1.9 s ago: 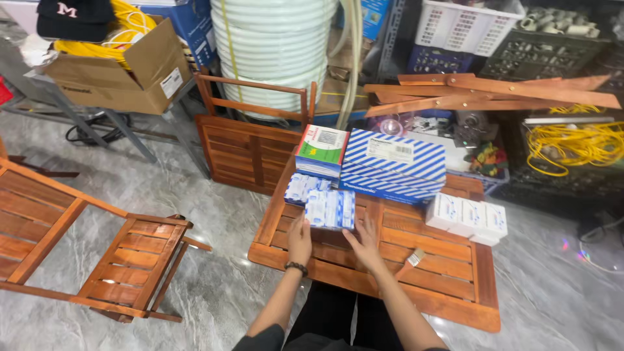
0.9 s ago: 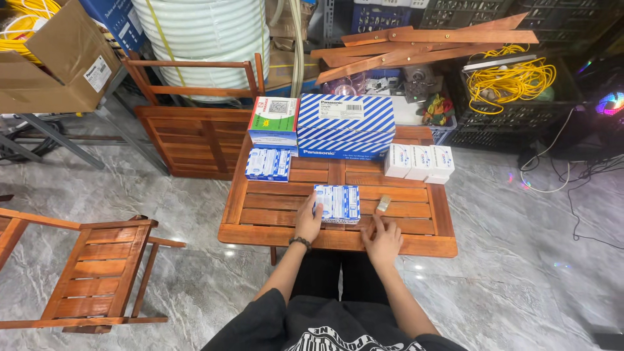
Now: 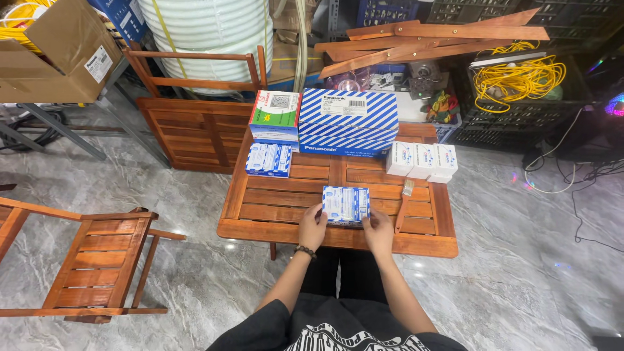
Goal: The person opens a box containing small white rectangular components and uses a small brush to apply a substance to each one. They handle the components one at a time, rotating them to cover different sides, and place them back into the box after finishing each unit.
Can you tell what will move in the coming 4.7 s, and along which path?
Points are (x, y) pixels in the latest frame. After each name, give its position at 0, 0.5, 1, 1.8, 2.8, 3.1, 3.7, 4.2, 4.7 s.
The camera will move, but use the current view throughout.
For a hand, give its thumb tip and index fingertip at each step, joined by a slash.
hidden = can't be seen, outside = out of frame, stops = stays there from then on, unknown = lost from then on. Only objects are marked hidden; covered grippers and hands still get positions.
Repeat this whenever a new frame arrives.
small blue-and-white cardboard switch box: (346, 206) (348, 207) (347, 204) (347, 203) (347, 205) (346, 203) (342, 176) stops
bunch of three white switch modules: hidden hidden (347, 212) (347, 212) (347, 212) (347, 212) (347, 212) (347, 212) (341, 180)
left hand: (326, 212)/(323, 204) (324, 194)/(324, 194) (333, 177)/(328, 172) (343, 201)/(330, 181) (319, 201)/(322, 192) (325, 199)/(321, 190) (319, 167)/(319, 162) (332, 165)/(333, 155) (337, 189)/(340, 178)
right hand: (364, 218)/(370, 207) (379, 198)/(377, 197) (367, 179)/(363, 174) (351, 199)/(359, 179) (374, 200)/(374, 191) (368, 200)/(370, 189) (365, 170)/(367, 162) (357, 169)/(366, 150) (351, 191)/(346, 181)

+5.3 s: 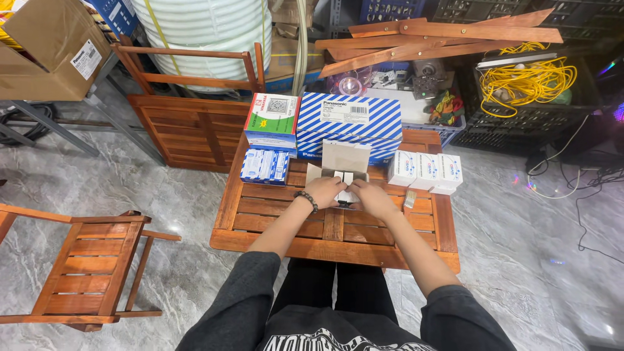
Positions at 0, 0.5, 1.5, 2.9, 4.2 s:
white rectangular switch module: hidden hidden hidden (326, 193) (314, 230)
white rectangular switch module: hidden hidden hidden (361, 198) (363, 229)
bunch of three white switch modules: (344, 196) (343, 194) (344, 186) (340, 233) (340, 233)
left hand: (339, 204)/(344, 189) (337, 205)/(341, 188) (340, 196)/(343, 178) (325, 192)/(328, 192) (316, 240)/(322, 214)
right hand: (351, 208)/(349, 192) (353, 205)/(348, 191) (353, 196)/(350, 183) (362, 203)/(359, 199) (366, 243)/(361, 217)

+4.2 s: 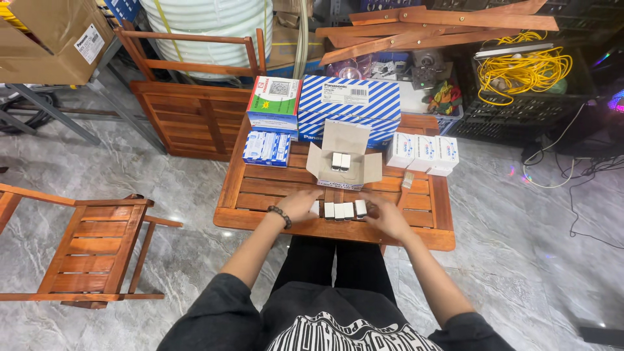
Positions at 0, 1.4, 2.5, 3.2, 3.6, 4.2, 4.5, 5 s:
small orange-handled paintbrush: (405, 192) (405, 192) (405, 192) (405, 192) (402, 197) (396, 193) (345, 216) (320, 212)
white rectangular switch module: (345, 161) (346, 161) (382, 196) (369, 212) stops
white rectangular switch module: (336, 160) (339, 160) (303, 187) (311, 208) stops
left hand: (316, 217)/(322, 193) (339, 168)/(341, 157) (307, 198)/(306, 180) (313, 216)/(311, 190) (311, 199)/(307, 182) (352, 233)/(363, 209) (349, 233)/(358, 216) (332, 217)/(335, 207)
right hand: (364, 220)/(359, 195) (345, 172)/(343, 154) (381, 210)/(380, 189) (373, 222)/(372, 204) (390, 208)/(401, 216) (398, 214)/(390, 214) (347, 236)/(345, 245) (370, 234)/(376, 204)

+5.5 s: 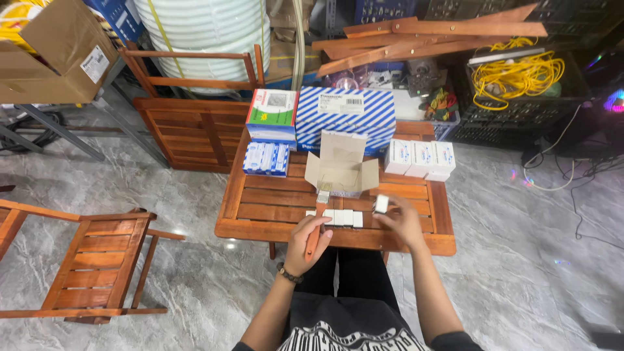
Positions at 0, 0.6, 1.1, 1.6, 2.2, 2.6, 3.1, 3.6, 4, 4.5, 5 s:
small orange-handled paintbrush: (317, 223) (299, 228) (312, 237) (331, 219) (328, 223) (315, 214) (318, 211) (315, 213) (314, 210) (317, 213) (315, 218)
white rectangular switch module: (381, 204) (356, 177) (352, 184) (348, 185) (349, 188) (354, 189) (355, 190) (358, 184) (354, 189) stops
left hand: (330, 230)/(331, 220) (311, 229)/(316, 221) (319, 233)/(314, 236) (338, 217)/(336, 220) (334, 216)/(328, 229) (317, 206)/(322, 206) (322, 201)/(324, 210) (303, 200)/(325, 202) (311, 202)/(325, 208) (311, 204)/(326, 214) (318, 212)/(330, 209)
right hand: (371, 218)/(380, 198) (350, 191)/(353, 165) (358, 186)/(350, 175) (354, 189)/(347, 176) (357, 191)/(353, 173) (362, 189)/(348, 180) (365, 186)/(362, 197) (368, 182)/(349, 174) (363, 190)/(357, 175) (358, 191)/(350, 177) (359, 190)/(349, 186)

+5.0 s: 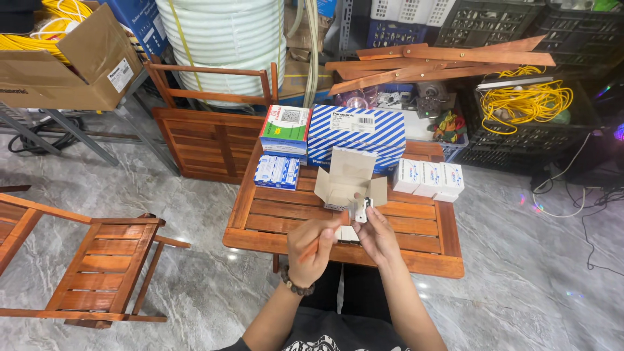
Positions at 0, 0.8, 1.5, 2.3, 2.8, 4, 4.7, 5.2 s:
small orange-handled paintbrush: (327, 232) (331, 250) (333, 244) (324, 233) (329, 240) (325, 239) (322, 246) (330, 242)
left hand: (329, 227)/(341, 224) (325, 232)/(344, 246) (335, 228)/(347, 241) (327, 225)/(333, 224) (331, 235)/(342, 233) (327, 223)/(324, 240) (328, 236)/(335, 238) (334, 239)/(343, 237)
right hand: (368, 206)/(359, 202) (368, 204)/(361, 189) (380, 204)/(356, 194) (381, 204)/(360, 197) (381, 206)/(358, 199) (376, 210)/(367, 205) (373, 211)/(365, 195) (371, 214)/(371, 195)

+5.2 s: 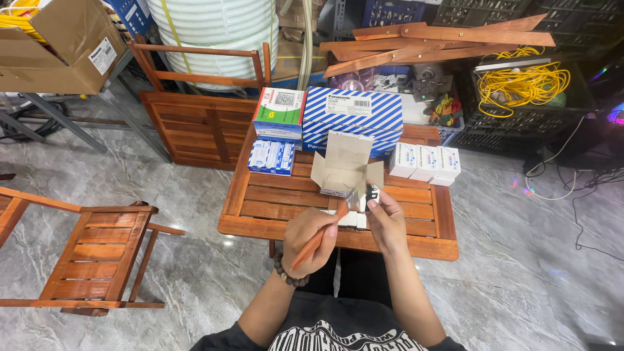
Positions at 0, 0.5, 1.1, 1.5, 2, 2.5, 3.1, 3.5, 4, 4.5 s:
small orange-handled paintbrush: (328, 228) (315, 208) (320, 180) (323, 217) (332, 216) (306, 199) (337, 234) (332, 225) (355, 246) (350, 244)
white rectangular switch module: (371, 196) (366, 199) (361, 217) (363, 204) (364, 206) (374, 205) (384, 200) (385, 200) (385, 190) (380, 191)
left hand: (332, 225)/(340, 223) (321, 193)/(317, 210) (322, 168)/(319, 186) (331, 200)/(325, 221) (340, 207)/(333, 221) (301, 198)/(310, 191) (337, 221)/(348, 232) (336, 217)/(347, 214) (365, 246)/(363, 246) (357, 245)/(364, 241)
right hand: (367, 200)/(368, 180) (365, 205)/(371, 184) (358, 225)/(360, 200) (363, 214)/(367, 190) (362, 216)/(366, 193) (383, 204)/(367, 186) (387, 199)/(371, 185) (386, 200)/(370, 188) (392, 192)/(375, 187) (390, 191)/(377, 188)

